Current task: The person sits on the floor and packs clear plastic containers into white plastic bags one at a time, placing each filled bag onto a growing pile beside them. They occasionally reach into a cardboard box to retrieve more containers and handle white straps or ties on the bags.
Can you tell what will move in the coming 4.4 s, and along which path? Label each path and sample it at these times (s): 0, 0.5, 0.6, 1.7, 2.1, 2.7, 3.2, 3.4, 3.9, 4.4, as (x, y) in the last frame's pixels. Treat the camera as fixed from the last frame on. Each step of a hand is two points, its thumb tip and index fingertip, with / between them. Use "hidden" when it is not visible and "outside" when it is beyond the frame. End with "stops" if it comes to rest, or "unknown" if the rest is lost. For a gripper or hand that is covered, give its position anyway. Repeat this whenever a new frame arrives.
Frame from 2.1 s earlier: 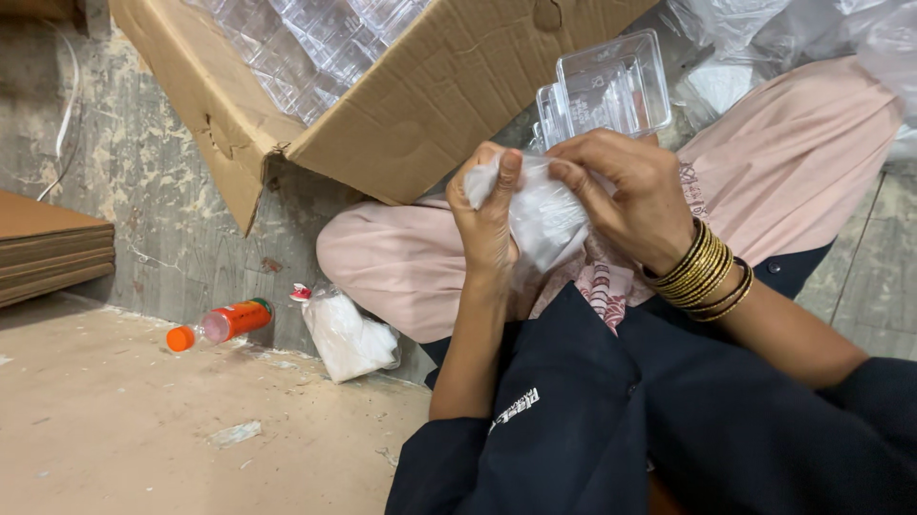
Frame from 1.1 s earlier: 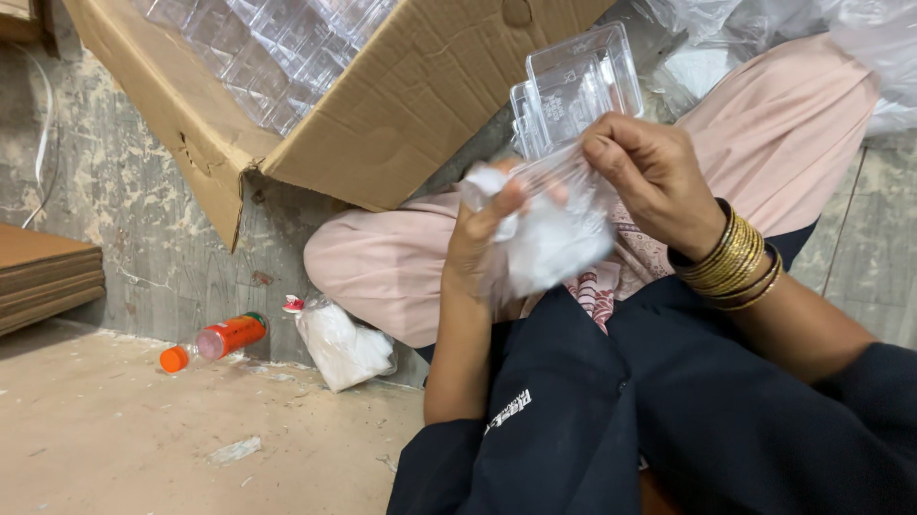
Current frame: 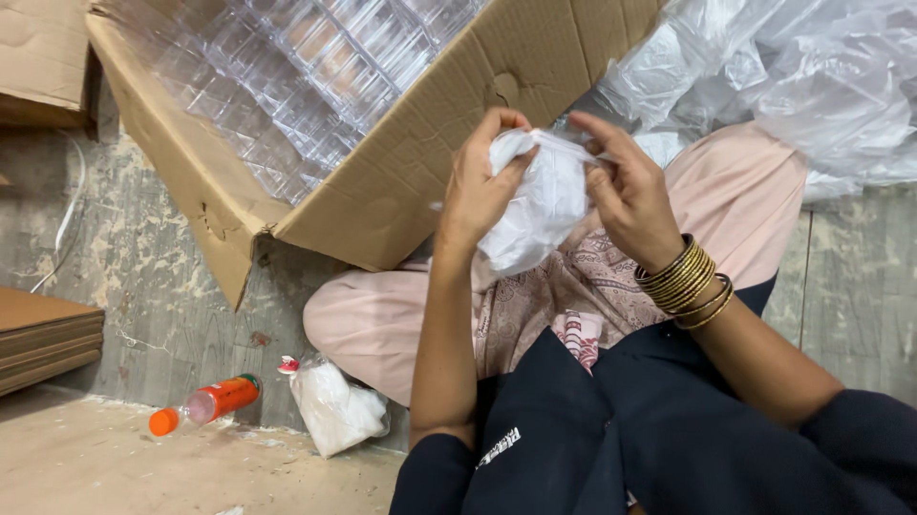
bunch of white plastic bags: (516, 226) (518, 213) (519, 220) (533, 229) (537, 224) (535, 245) (528, 248) (530, 248) (534, 250) (543, 279)
thin white plastic bag: (547, 197) (541, 191) (541, 201) hidden hidden hidden hidden hidden hidden (558, 220)
left hand: (532, 147)/(522, 130) (516, 140)/(512, 147) (515, 152)/(512, 156) (509, 181)/(515, 181) (512, 177)/(509, 188) (504, 188)/(516, 199) (503, 187)/(507, 219) (518, 197)/(509, 207) (526, 203)/(518, 211) (539, 229)/(531, 228)
right hand: (593, 172)/(578, 130) (553, 150)/(543, 142) (558, 161)/(540, 139) unknown

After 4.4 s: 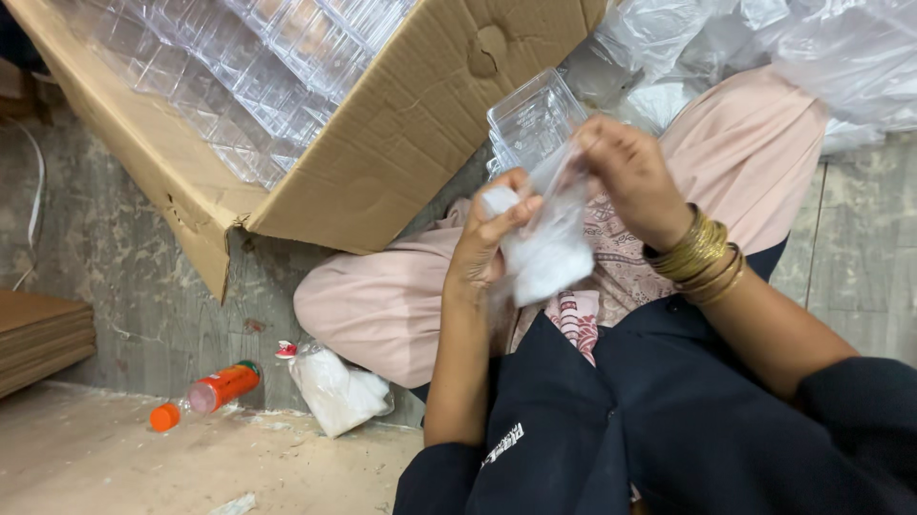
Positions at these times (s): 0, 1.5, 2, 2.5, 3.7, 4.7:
bunch of white plastic bags: (542, 257) (517, 187) (515, 214) (533, 198) (531, 212) (504, 206)
clear plastic container: (537, 120) (541, 149) hidden hidden hidden hidden
thin white plastic bag: (556, 193) (541, 169) hidden hidden hidden hidden
left hand: (536, 204)/(527, 202) (504, 133)/(510, 129) (482, 156)/(493, 159) (505, 151)/(505, 153) (485, 166)/(505, 167) (504, 166)/(503, 161)
right hand: (581, 139)/(569, 155) (581, 133)/(556, 108) unknown

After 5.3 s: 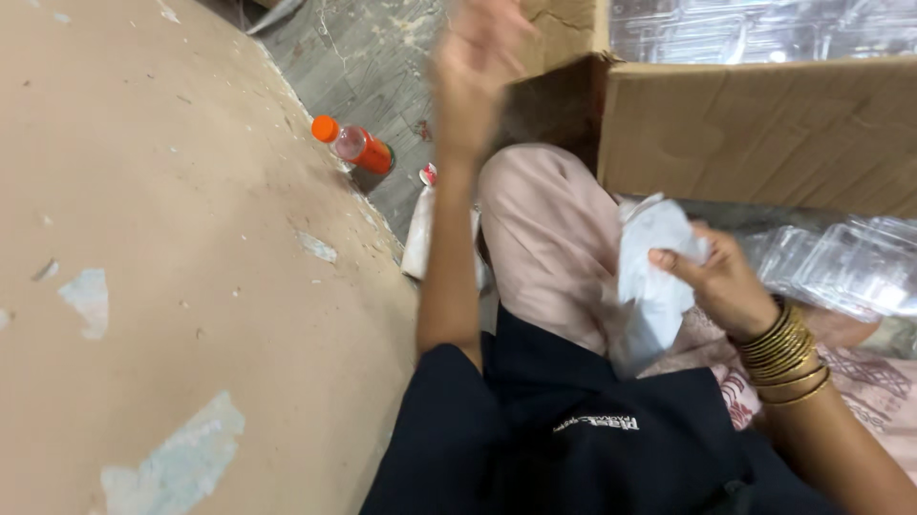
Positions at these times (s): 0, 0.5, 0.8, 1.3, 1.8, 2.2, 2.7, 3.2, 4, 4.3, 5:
bunch of white plastic bags: (653, 275) (615, 282) (597, 306) (591, 314) (585, 317) (580, 318) (583, 305) (601, 279) stops
white packing strap: (285, 6) (285, 6) (285, 6) (264, 14) outside outside (304, 2) (480, 180) (541, 196) (837, 155) outside
right hand: (655, 260)/(645, 248) (613, 281)/(605, 279) (594, 304)/(586, 296) (590, 311)/(580, 301) (587, 315)/(580, 305) (584, 314)/(576, 305) (582, 301)/(586, 273) (486, 224)/(464, 153) outside/(847, 370) outside (826, 206)/outside

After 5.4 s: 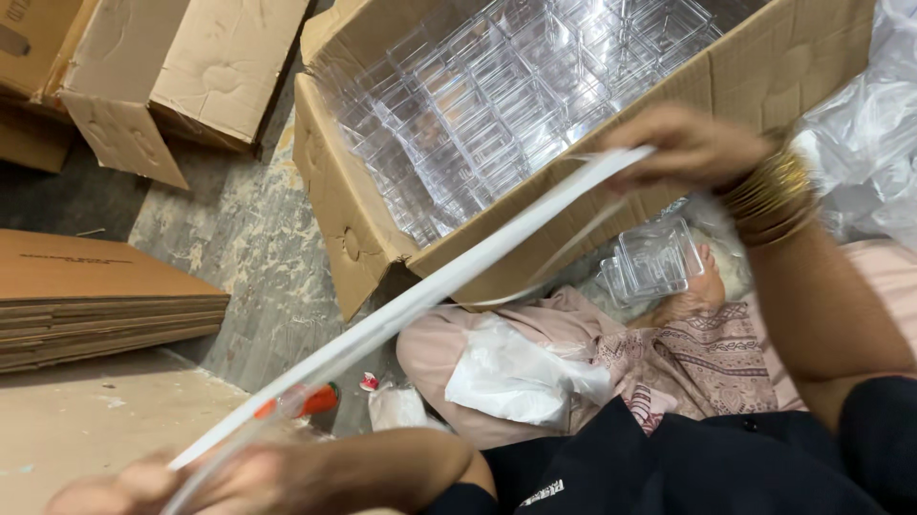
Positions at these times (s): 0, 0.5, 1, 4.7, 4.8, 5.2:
white packing strap: (437, 286) (444, 214) (509, 214) hidden (549, 94) (502, 110)
flattened orange cardboard box: (86, 267) (86, 267) (86, 267) (133, 270) (134, 265) (96, 153)
left hand: (134, 448)/(131, 469) (417, 281)/(336, 223) (495, 299)/(468, 197) (43, 231)/(47, 248) (55, 237)/(41, 257) (141, 191)/(101, 176)
right hand: (613, 177)/(601, 196) (521, 211)/(525, 197) (503, 232)/(529, 203) unknown

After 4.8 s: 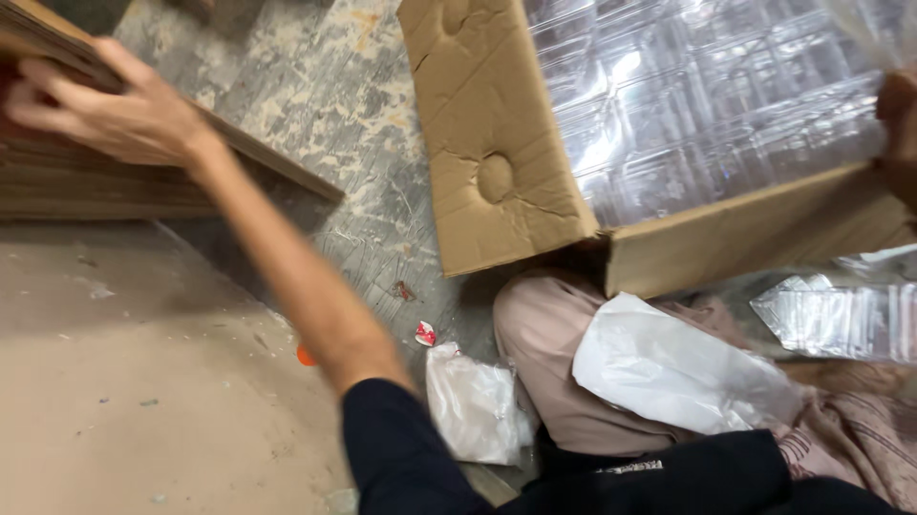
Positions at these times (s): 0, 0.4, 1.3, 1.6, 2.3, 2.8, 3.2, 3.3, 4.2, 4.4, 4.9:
white packing strap: (867, 36) (795, 37) outside outside outside outside (892, 249) (883, 258) outside outside outside
flattened orange cardboard box: (165, 100) outside outside hidden hidden hidden hidden hidden hidden hidden hidden
left hand: (51, 15)/(21, 43) outside outside outside outside outside outside outside (834, 298)/(791, 299) (854, 316)/(809, 315) outside/(883, 360)
right hand: (877, 120)/(867, 148) (812, 79)/(823, 99) outside outside outside (878, 351)/(842, 291) (900, 288)/(871, 311) (896, 294)/(877, 318) outside outside outside

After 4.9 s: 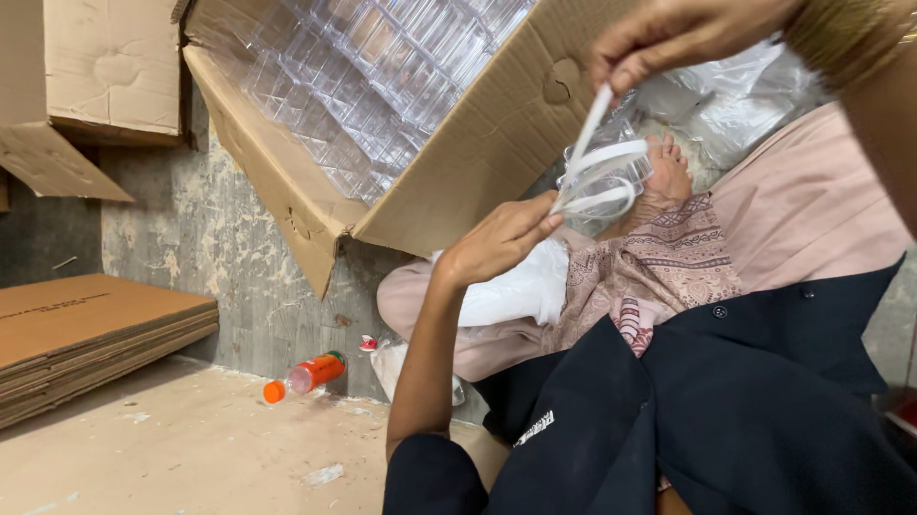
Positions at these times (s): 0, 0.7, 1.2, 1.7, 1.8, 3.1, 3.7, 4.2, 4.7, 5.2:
white packing strap: (590, 175) (527, 144) (572, 190) (492, 134) (491, 134) (516, 137) (532, 130) (530, 118) stops
left hand: (554, 213)/(552, 212) (527, 174)/(543, 172) (539, 199)/(540, 220) (489, 160)/(509, 189) (488, 160)/(507, 189) (507, 170)/(510, 200) (526, 169)/(534, 196) (515, 156)/(520, 190) (509, 154)/(513, 185) (519, 154)/(520, 164)
right hand: (619, 87)/(612, 100) (557, 213)/(562, 205) (560, 174)/(566, 171) (537, 146)/(521, 133) (535, 147)/(521, 134) (526, 184)/(530, 108) (541, 178)/(535, 161) (550, 174)/(547, 146) (542, 179)/(548, 164) (600, 138)/(608, 159)

